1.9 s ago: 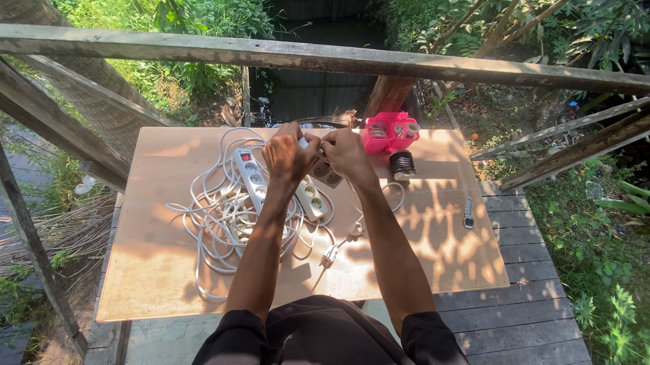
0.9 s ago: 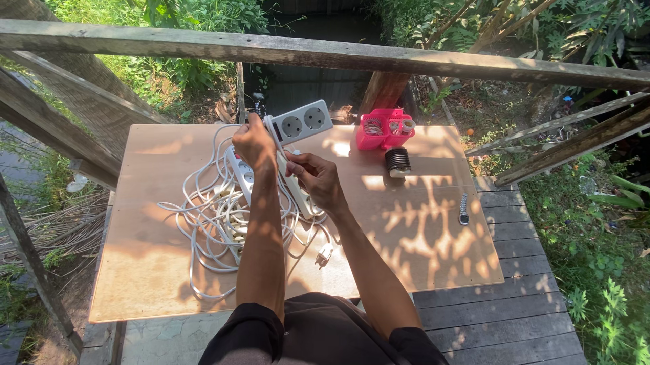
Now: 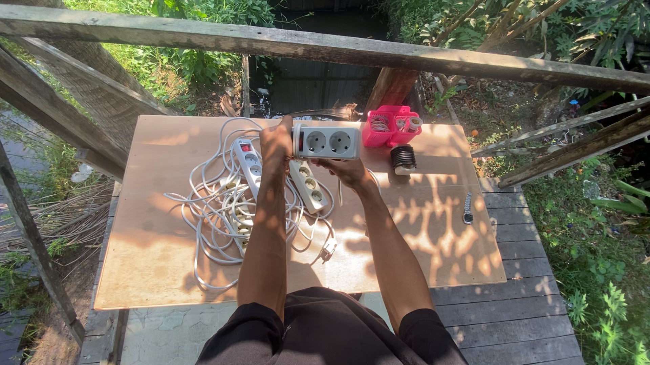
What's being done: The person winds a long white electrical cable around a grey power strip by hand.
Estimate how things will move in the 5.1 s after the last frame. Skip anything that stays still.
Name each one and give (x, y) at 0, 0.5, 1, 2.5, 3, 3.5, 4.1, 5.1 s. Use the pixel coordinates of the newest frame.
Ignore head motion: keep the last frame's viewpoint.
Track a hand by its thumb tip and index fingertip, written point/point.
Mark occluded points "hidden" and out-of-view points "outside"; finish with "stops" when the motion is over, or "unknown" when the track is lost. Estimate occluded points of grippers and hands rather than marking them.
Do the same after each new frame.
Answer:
grey power strip with white cable: (324, 142) (327, 173) (321, 172) (317, 114) (332, 134) (332, 163) (325, 175) (321, 115)
left hand: (285, 120)/(282, 130) (308, 133)/(309, 147) (312, 133)/(304, 138) (268, 99)/(281, 117) (289, 107)/(297, 128) (307, 122)/(310, 136) (320, 137)/(310, 141) (279, 95)/(276, 110)
right hand: (316, 160)/(315, 161) (328, 154)/(333, 154) (326, 143)/(325, 143) (309, 152)/(303, 142) (316, 155)/(318, 151) (334, 165)/(331, 157) (333, 153)/(333, 151) (312, 128)/(312, 106)

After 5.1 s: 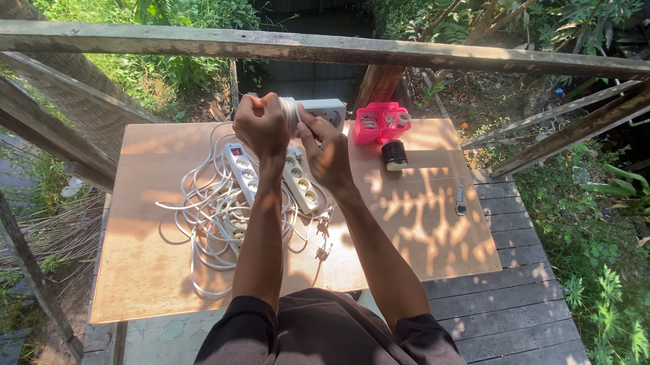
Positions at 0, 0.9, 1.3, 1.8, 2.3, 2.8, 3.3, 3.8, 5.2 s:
grey power strip with white cable: (310, 114) (317, 124) (328, 153) (319, 175) (318, 172) (314, 163) (306, 127) (317, 113) (328, 119)
left hand: (267, 96)/(265, 112) (273, 95)/(278, 116) (297, 111)/(300, 127) (307, 134)/(303, 140) (305, 132)/(301, 134) (301, 127)/(294, 129) (286, 103)/(278, 112) (271, 97)/(277, 112) (296, 113)/(310, 120)
right hand: (302, 127)/(301, 105) (307, 149)/(303, 145) (331, 153)/(332, 146) (319, 155)/(316, 156) (321, 145)/(315, 141) (323, 134)/(315, 125) (317, 127)/(315, 103) (307, 131)/(312, 118) (319, 153)/(337, 125)

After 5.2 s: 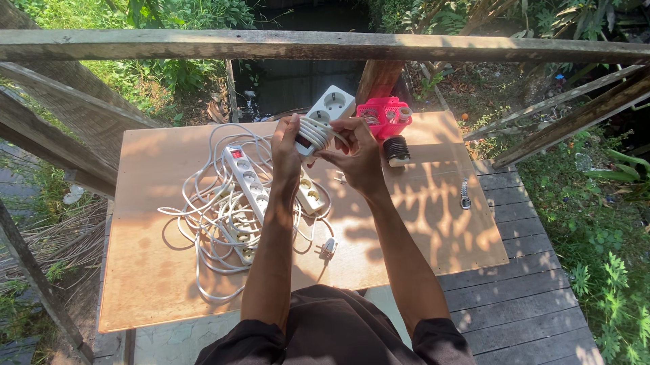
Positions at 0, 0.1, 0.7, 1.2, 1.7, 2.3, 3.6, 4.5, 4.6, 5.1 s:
grey power strip with white cable: (324, 120) (320, 118) (322, 119) (342, 117) (338, 121) (320, 136) (276, 123) (284, 121) (278, 124) (270, 127)
left hand: (291, 115)/(306, 122) (285, 116)/(303, 121) (289, 125)/(308, 123) (289, 119)/(288, 109) (297, 120)/(316, 134) (279, 116)/(286, 126) (229, 103)/(234, 124) (239, 98)/(244, 117) (232, 97)/(234, 116) (227, 103)/(227, 120)
right hand: (316, 155)/(333, 126) (318, 152)/(330, 127) (322, 148)/(331, 126) (334, 138)/(348, 119) (316, 153)/(328, 135) (355, 134)/(358, 124) (341, 163)/(348, 152) (324, 136)/(326, 115) (346, 122)/(340, 113) (345, 154)/(344, 140)

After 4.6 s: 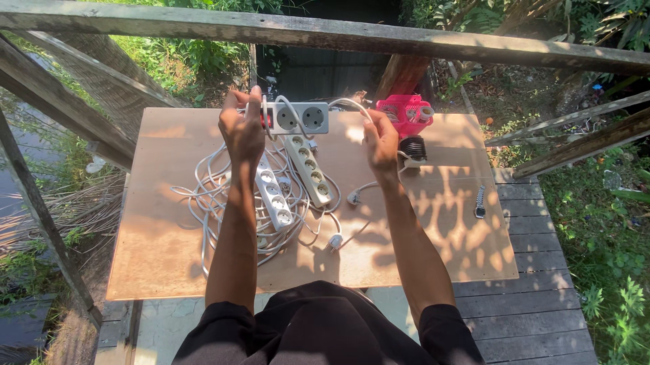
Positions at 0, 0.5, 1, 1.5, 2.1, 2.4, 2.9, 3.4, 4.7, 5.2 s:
grey power strip with white cable: (297, 118) (288, 120) (317, 147) (301, 126) (307, 134) (314, 141) (312, 138) (324, 122) (332, 190) (325, 193)
left hand: (253, 88)/(253, 107) (247, 94)/(247, 110) (294, 111)/(286, 122) (260, 97)/(264, 109) (274, 102)/(271, 114) (284, 107)/(282, 120) (300, 104)/(296, 118) (278, 93)/(287, 108) (334, 143)/(331, 149) (332, 156)/(328, 149)
right hand: (366, 121)/(360, 111) (361, 153)/(362, 138) (322, 121)/(322, 129) (334, 146)/(327, 152) (336, 119)/(324, 122) (339, 105)/(333, 116) (314, 119)/(305, 123) (307, 146)/(297, 140) (334, 166)/(330, 167) (336, 157)/(333, 153)

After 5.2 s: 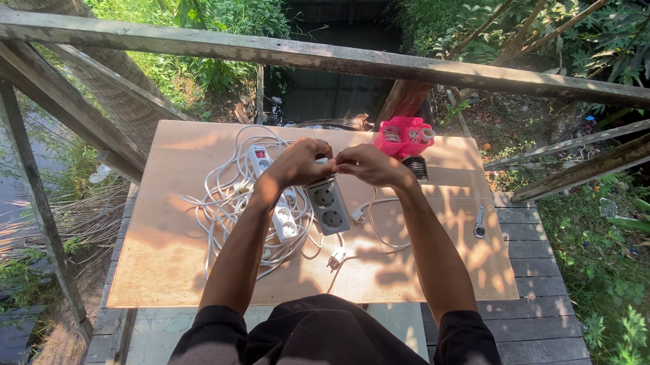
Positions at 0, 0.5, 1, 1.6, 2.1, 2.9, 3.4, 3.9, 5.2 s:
grey power strip with white cable: (326, 203) (326, 193) (315, 139) (341, 124) (346, 119) (353, 133) (349, 188) (339, 179) (338, 112)
left hand: (335, 167)/(331, 161) (330, 153)/(321, 152) (311, 118)/(301, 130) (303, 104)/(310, 126) (305, 104)/(315, 120) (316, 111)/(323, 130) (345, 148)/(339, 155) (337, 143)/(327, 143) (297, 89)/(302, 109)
right hand: (338, 169)/(335, 165) (341, 157)/(335, 164) (326, 136)/(323, 127) (319, 152)/(320, 138) (319, 158)/(320, 151) (338, 159)/(336, 155) (350, 168)/(345, 167) (345, 149)/(345, 152) (319, 154)/(322, 139)

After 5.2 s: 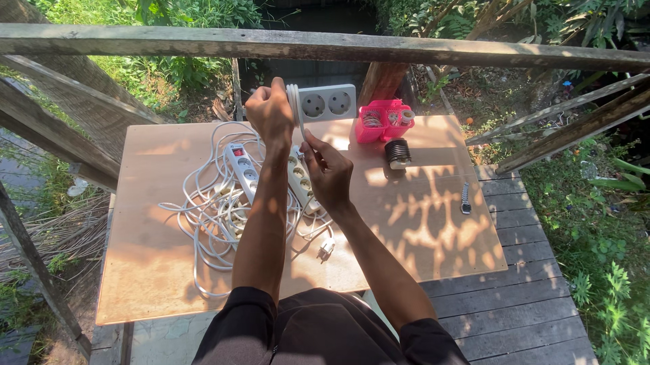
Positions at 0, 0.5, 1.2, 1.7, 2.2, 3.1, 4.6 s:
grey power strip with white cable: (321, 103) (336, 119) (335, 149) (330, 171) (323, 163) (323, 117) (342, 131)
left hand: (277, 82)/(284, 102) (295, 91)/(301, 113) (306, 112)/(310, 132) (317, 129)/(311, 144) (316, 125)/(304, 127) (282, 96)/(284, 109) (299, 98)/(308, 119)
right hand: (306, 147)/(307, 132) (319, 148)/(314, 145) (338, 155)/(339, 158) (330, 152)/(333, 152) (329, 134)/(324, 135) (312, 140)/(313, 121) (328, 158)/(324, 160)

